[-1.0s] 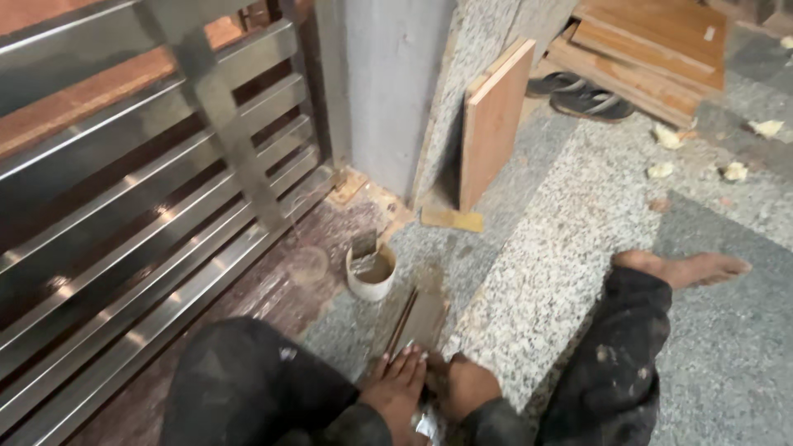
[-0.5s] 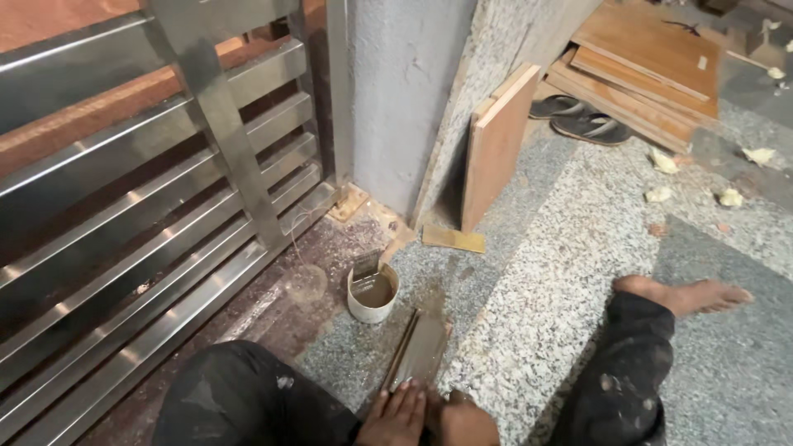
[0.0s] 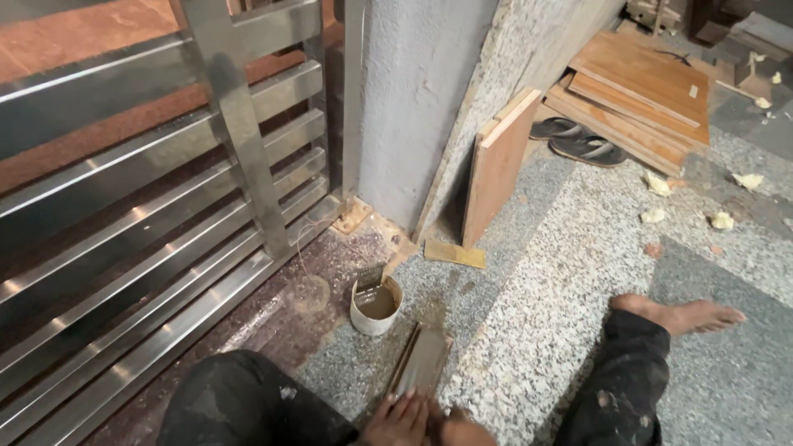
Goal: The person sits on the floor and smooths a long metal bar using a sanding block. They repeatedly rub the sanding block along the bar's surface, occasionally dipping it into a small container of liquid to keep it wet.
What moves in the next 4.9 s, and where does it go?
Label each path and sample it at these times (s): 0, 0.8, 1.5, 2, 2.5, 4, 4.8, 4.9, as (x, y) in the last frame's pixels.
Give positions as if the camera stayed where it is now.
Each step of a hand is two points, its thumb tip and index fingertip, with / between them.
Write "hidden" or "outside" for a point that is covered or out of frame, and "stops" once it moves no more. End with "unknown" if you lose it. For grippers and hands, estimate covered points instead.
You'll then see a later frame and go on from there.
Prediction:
flat metal blade: (435, 421) hidden hidden hidden hidden (428, 418) (444, 367) (434, 404)
left hand: (435, 442)/(424, 376) (434, 396)/(441, 357) (432, 402)/(439, 370) (418, 409)/(434, 364) (425, 413)/(437, 363) outside/(420, 391) (443, 402)/(435, 339) outside/(422, 378)
right hand: (435, 416)/(432, 387) (432, 400)/(441, 376) (431, 402)/(439, 392) (433, 394)/(443, 382) (426, 403)/(440, 386) (441, 407)/(448, 378) (441, 386)/(450, 356) (433, 412)/(441, 376)

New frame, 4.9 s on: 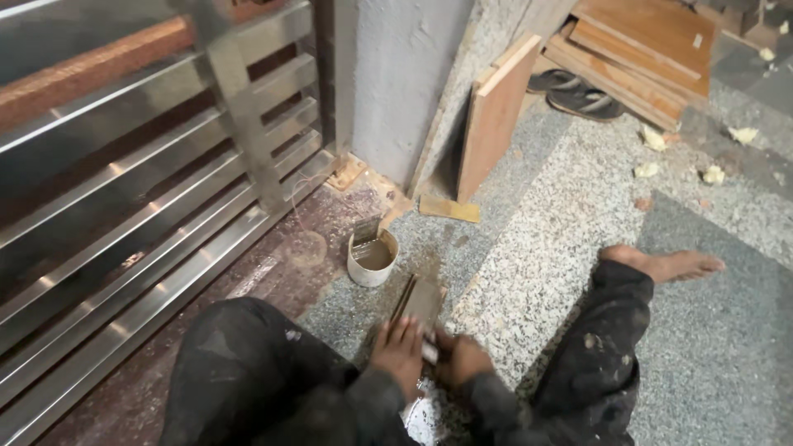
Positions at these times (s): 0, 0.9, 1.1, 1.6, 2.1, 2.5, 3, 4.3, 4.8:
flat metal blade: (429, 351) (439, 323) (423, 368) hidden hidden hidden hidden hidden (450, 327)
left hand: (425, 396)/(417, 327) (433, 354)/(427, 293) (426, 408)/(414, 333) (422, 345)/(421, 317) (758, 233)/(767, 263) (790, 244)/(775, 277) (755, 228)/outside (402, 386)/(411, 343) (367, 231)/(365, 226)
right hand: (428, 357)/(435, 325) (433, 333)/(440, 315) (425, 363)/(434, 329) (406, 339)/(408, 324) (434, 322)/(437, 312) (457, 315)/(460, 307) (503, 343)/(505, 337) (416, 362)/(425, 353) (442, 338)/(459, 324)

